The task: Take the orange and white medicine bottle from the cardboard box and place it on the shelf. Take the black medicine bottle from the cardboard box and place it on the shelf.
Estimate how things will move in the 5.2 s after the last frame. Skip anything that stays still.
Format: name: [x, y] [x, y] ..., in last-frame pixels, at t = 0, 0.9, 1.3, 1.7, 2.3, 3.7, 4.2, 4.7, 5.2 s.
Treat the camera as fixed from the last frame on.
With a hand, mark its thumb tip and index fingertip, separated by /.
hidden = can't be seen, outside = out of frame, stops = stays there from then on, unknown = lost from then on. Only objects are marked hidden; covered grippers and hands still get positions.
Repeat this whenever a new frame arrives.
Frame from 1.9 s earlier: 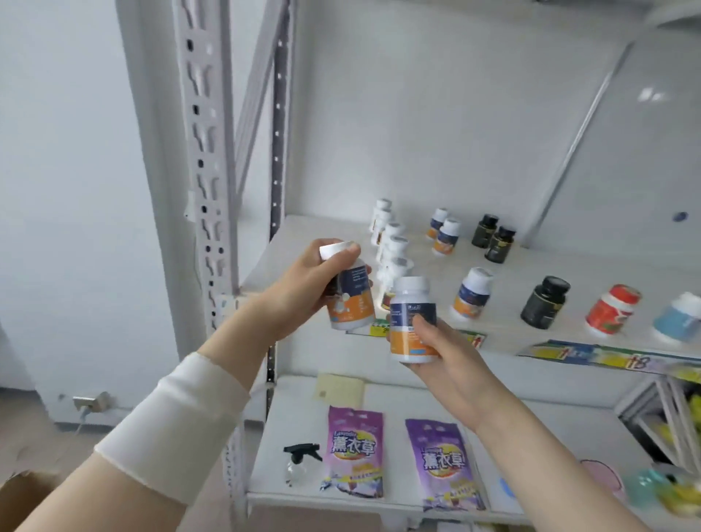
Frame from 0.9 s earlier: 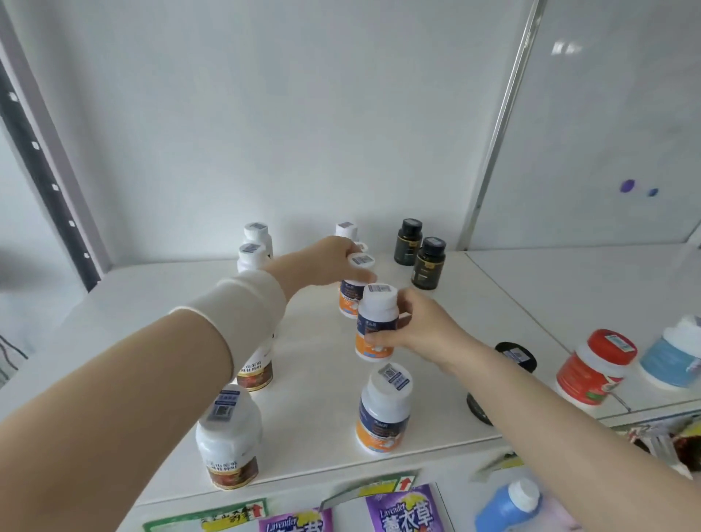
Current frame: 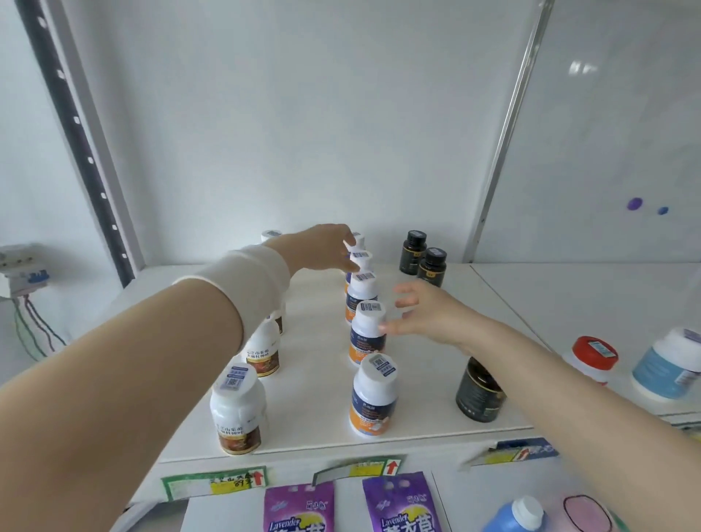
black medicine bottle: hidden hidden hidden hidden outside outside hidden outside [485, 312]
black medicine bottle: hidden outside outside outside outside outside outside outside [634, 369]
right hand: [372, 327]/[389, 287] outside outside outside outside outside unknown

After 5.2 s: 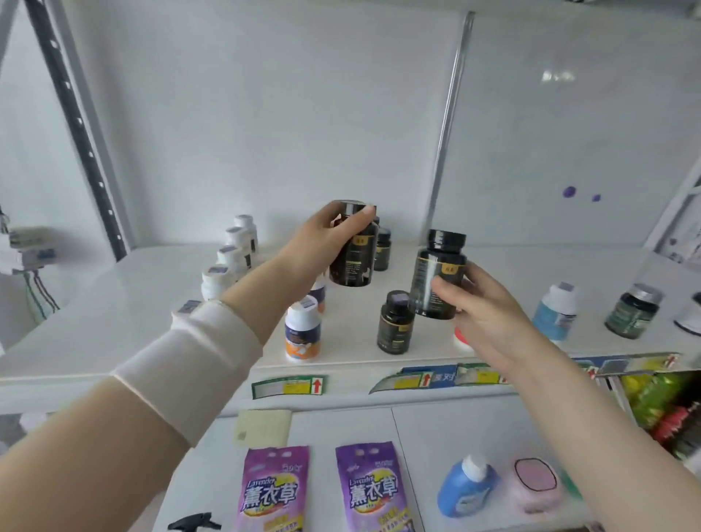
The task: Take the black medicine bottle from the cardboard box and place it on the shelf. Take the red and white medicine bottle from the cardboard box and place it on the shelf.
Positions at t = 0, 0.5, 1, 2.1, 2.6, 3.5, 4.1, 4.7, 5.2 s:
black medicine bottle: [353, 245] [379, 245] [381, 267] stops
black medicine bottle: [438, 274] [404, 268] [392, 289] stops
left hand: [373, 208]/[374, 215] [395, 231]/[385, 232] [395, 259]/[382, 257] outside outside outside outside outside outside
right hand: [426, 281]/[423, 262] [394, 281]/[404, 254] [382, 301]/[389, 274] [112, 326]/[112, 285] outside outside outside outside outside

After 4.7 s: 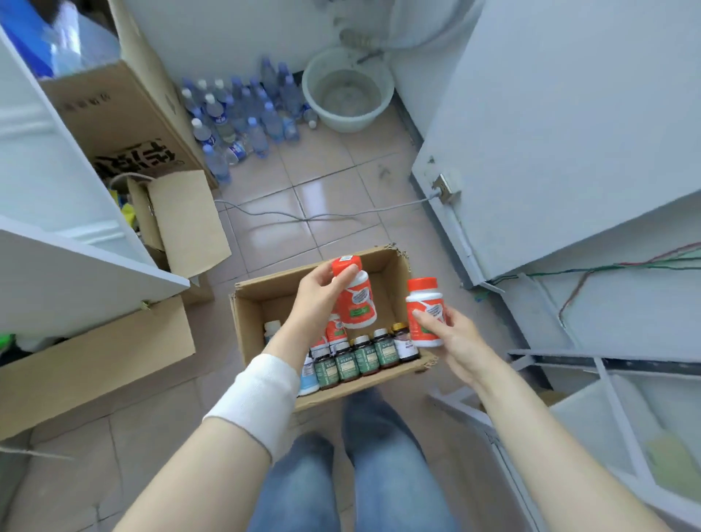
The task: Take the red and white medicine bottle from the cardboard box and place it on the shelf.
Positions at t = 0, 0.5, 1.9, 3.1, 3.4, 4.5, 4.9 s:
red and white medicine bottle: [354, 293] outside hidden hidden hidden hidden hidden
red and white medicine bottle: [425, 312] outside hidden hidden hidden hidden hidden
left hand: [354, 268]/[357, 264] outside unknown
right hand: [410, 316]/[413, 308] outside unknown

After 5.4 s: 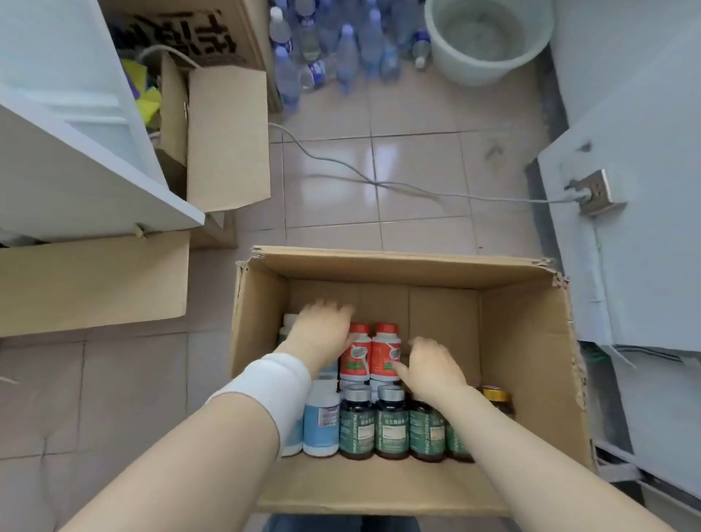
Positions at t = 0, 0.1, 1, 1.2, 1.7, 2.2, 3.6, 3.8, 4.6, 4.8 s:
red and white medicine bottle: [355, 351] [355, 351] [425, 352] [559, 484] hidden hidden hidden hidden hidden hidden
red and white medicine bottle: [386, 351] [386, 351] [507, 365] outside hidden hidden hidden hidden hidden hidden
left hand: [356, 328]/[348, 305] [364, 326]/[359, 307] [420, 311]/[423, 293] [550, 354]/[592, 325] unknown
right hand: [392, 359]/[411, 346] [382, 359]/[401, 355] [484, 378]/[505, 350] [681, 526]/[653, 451] unknown

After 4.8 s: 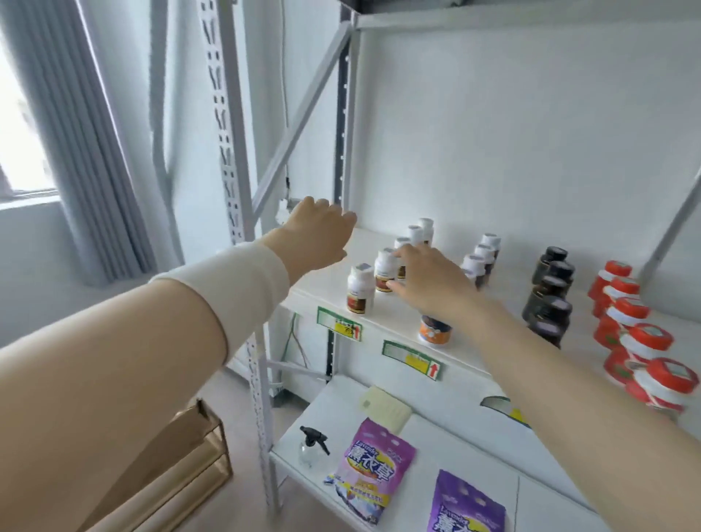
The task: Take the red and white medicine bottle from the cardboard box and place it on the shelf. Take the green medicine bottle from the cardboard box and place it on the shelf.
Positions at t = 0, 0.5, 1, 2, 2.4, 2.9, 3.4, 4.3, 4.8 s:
green medicine bottle: [112, 466] [112, 466] [112, 466] [116, 473] [96, 413] [91, 328] [180, 296] outside outside
green medicine bottle: [132, 453] [132, 453] [132, 453] [134, 456] [129, 404] [133, 350] [196, 331] outside outside
left hand: [345, 244]/[345, 215] [16, 325]/[12, 309] [23, 408]/[19, 401] [119, 456]/[114, 462] [97, 408]/[95, 402] [94, 314]/[101, 318] [190, 268]/[196, 276] outside outside
right hand: [388, 275]/[395, 249] [95, 326]/[105, 306] [85, 394]/[91, 385] [125, 457]/[127, 450] [122, 407]/[122, 397] [127, 347]/[137, 344] [174, 320]/[213, 328] outside outside

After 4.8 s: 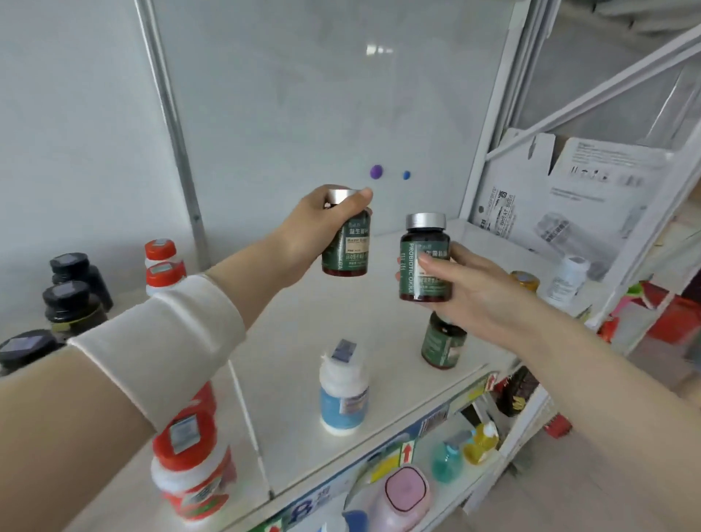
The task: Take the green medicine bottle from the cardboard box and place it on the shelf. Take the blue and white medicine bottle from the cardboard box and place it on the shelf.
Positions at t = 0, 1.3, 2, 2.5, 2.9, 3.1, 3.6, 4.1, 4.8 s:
green medicine bottle: [346, 233] [328, 239] hidden hidden hidden hidden hidden hidden hidden
green medicine bottle: [425, 258] [358, 256] [394, 260] hidden hidden hidden hidden hidden hidden
left hand: [368, 190]/[365, 199] [351, 230]/[339, 224] [249, 223]/[226, 192] unknown
right hand: [418, 260]/[404, 240] [351, 266]/[352, 244] [317, 238]/[304, 204] unknown

